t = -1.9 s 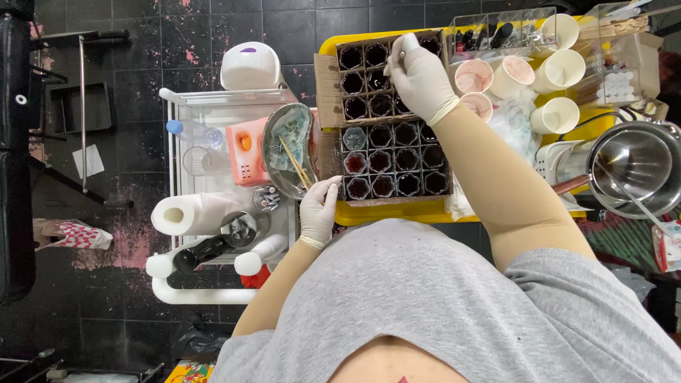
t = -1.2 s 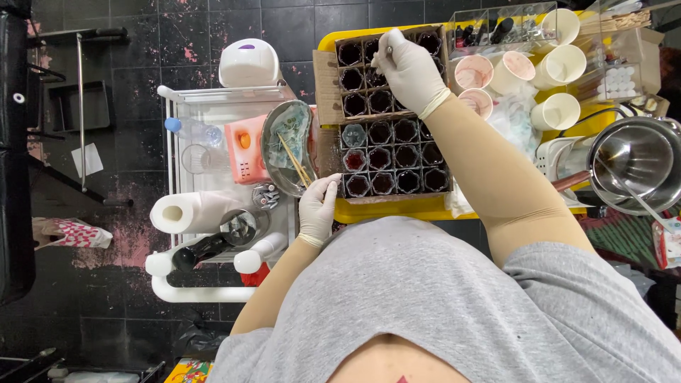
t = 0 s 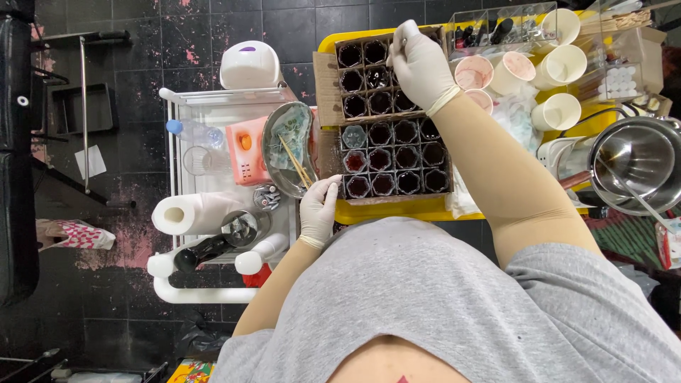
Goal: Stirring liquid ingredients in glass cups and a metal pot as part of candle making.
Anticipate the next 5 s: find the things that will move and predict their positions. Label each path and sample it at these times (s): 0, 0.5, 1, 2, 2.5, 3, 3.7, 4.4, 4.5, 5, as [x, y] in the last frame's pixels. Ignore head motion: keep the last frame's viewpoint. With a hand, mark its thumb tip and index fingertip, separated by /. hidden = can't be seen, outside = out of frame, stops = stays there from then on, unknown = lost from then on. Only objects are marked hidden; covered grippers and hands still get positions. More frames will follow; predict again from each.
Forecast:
thin metal stirring rod: [399, 51] [399, 54] [412, 34] [397, 21] [394, 23] [403, 22] [391, 23] stops
right hand: [397, 52]/[396, 47] [392, 54]/[395, 52] [402, 33]/[406, 31] [386, 18]/[394, 20] [395, 0]/[400, 6] outside/[410, 7] [392, 3]/[397, 10] outside/[397, 9] [392, 3]/[396, 13] [382, 23]/[390, 21]

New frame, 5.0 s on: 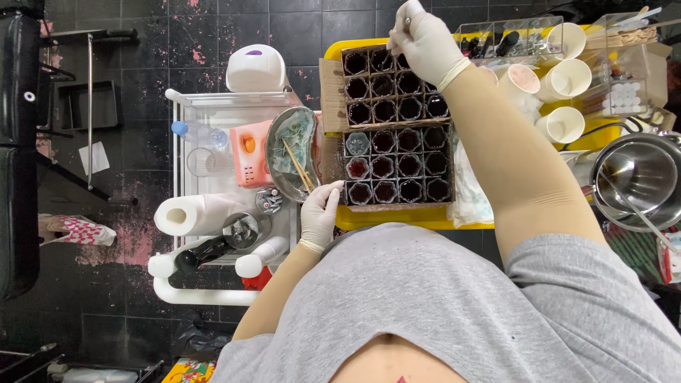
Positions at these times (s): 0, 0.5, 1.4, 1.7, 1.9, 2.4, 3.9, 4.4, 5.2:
thin metal stirring rod: [402, 30] [397, 36] [429, 32] [435, 30] [426, 34] [428, 47] [423, 29] [434, 26] [442, 30]
right hand: [391, 31]/[398, 30] [387, 34]/[394, 33] [434, 12]/[437, 19] [426, 23]/[433, 26] [416, 27]/[423, 28] [424, 45]/[425, 39] [429, 2]/[424, 20] [432, 16]/[430, 19] [440, 16]/[444, 21]

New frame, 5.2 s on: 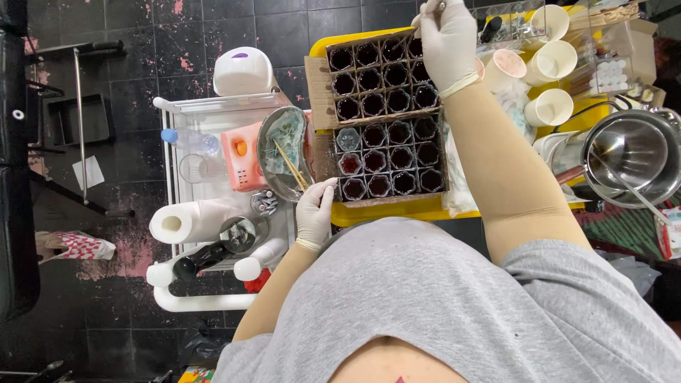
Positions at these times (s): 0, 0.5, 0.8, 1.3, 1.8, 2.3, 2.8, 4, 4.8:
thin metal stirring rod: [426, 20] [417, 55] [412, 61] [413, 54] [417, 49] [418, 48] [418, 49] [415, 87] [457, 72]
right hand: [423, 6]/[427, 11] [410, 54]/[412, 50] [404, 62]/[406, 59] [403, 54]/[406, 51] [410, 47]/[412, 45] [410, 49]/[411, 47] [411, 50]/[413, 45] [405, 87]/[408, 87] [462, 60]/[465, 59]

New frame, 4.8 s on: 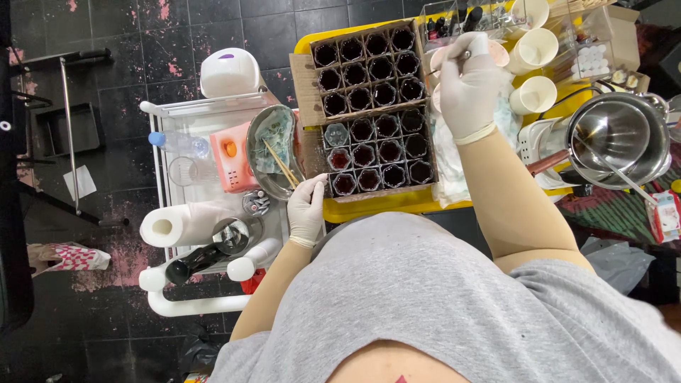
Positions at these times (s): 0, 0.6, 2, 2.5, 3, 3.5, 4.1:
thin metal stirring rod: [445, 67] [433, 72] [429, 72] [433, 66] [447, 61] [443, 69] [441, 73]
right hand: [449, 55]/[451, 53] [433, 71]/[435, 67] [423, 72]/[425, 68] [426, 65]/[429, 60] [457, 46]/[461, 44] [454, 51]/[458, 47] [452, 58]/[453, 53]

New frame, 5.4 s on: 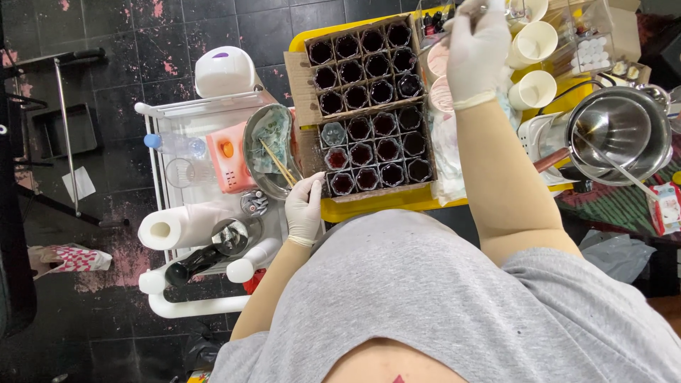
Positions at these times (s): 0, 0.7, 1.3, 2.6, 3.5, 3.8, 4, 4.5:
thin metal stirring rod: [443, 37] [418, 38] [422, 45] [427, 47] [419, 18] [424, 14] stops
right hand: [459, 8]/[463, 7] [412, 33]/[413, 31] [424, 47]/[422, 41] [434, 30]/[438, 25] [412, 8]/[417, 14] [421, 7]/[421, 11] [411, 4]/[413, 10] [420, 10]/[421, 9]

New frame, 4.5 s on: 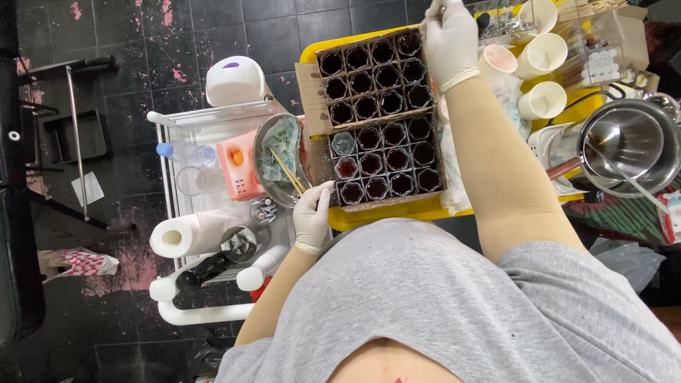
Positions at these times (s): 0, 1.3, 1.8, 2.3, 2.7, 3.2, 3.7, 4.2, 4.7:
thin metal stirring rod: [430, 18] [466, 36] [445, 112] [433, 114] [433, 114] [429, 115] [462, 133] [439, 150] [441, 142]
right hand: [425, 15]/[427, 14] [462, 23]/[469, 25] [440, 108]/[444, 107] [425, 116]/[425, 116] [426, 117]/[426, 114] [421, 117]/[421, 115] [453, 128]/[454, 129] [432, 150]/[433, 148] [438, 144]/[438, 141]

